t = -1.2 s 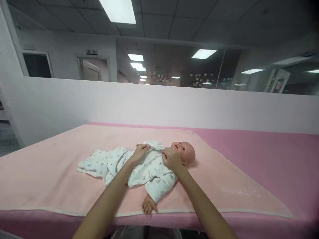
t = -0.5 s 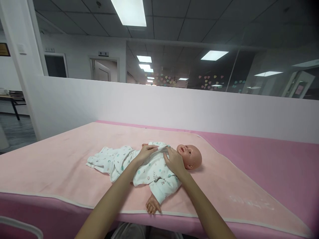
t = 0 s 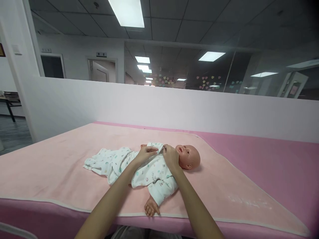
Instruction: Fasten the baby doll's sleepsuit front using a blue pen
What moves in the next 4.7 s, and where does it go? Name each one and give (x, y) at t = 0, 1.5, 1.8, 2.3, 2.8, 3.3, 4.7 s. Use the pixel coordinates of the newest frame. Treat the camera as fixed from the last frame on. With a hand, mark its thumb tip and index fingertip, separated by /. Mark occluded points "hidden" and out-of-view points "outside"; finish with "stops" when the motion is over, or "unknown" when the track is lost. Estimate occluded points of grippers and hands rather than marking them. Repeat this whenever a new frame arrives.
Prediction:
blue-capped pen: hidden (158, 146) (158, 146) (158, 147) (159, 147) (159, 147) (166, 151)
left hand: (158, 152)/(159, 150) (149, 143)/(150, 148) (149, 143)/(150, 147) (148, 144)/(150, 147) (149, 145)/(150, 147) (149, 147)/(152, 146) (152, 146)/(154, 148)
right hand: (166, 148)/(163, 148) (168, 146)/(167, 146) (168, 147)/(167, 146) (169, 148)/(166, 146) (168, 151)/(166, 148) (168, 152)/(166, 148) (175, 152)/(175, 151)

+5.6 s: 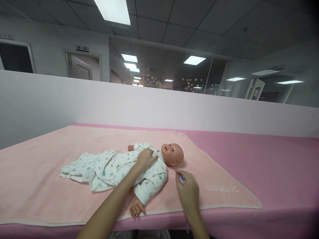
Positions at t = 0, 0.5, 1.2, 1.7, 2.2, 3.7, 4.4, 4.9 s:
left hand: (156, 155)/(155, 153) (153, 156)/(155, 154) (152, 155)/(154, 154) (151, 155)/(153, 154) (151, 155)/(155, 154) (142, 160)/(145, 155) stops
right hand: (179, 174)/(176, 171) (158, 157)/(153, 155) (158, 156)/(154, 153) (158, 156)/(153, 154) (158, 154)/(156, 152) (154, 158)/(150, 153) (150, 156)/(149, 156) (149, 156)/(148, 157)

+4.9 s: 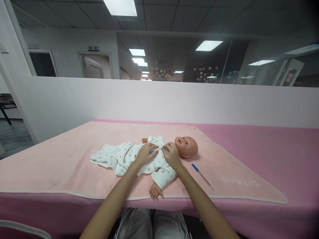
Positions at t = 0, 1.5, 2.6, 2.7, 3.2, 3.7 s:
left hand: (158, 151)/(160, 148) (158, 151)/(158, 149) (148, 155)/(150, 148) (148, 155)/(150, 149) (147, 153)/(150, 150) (147, 153)/(150, 148)
right hand: (164, 148)/(162, 149) (165, 148)/(163, 148) (151, 149)/(152, 151) stops

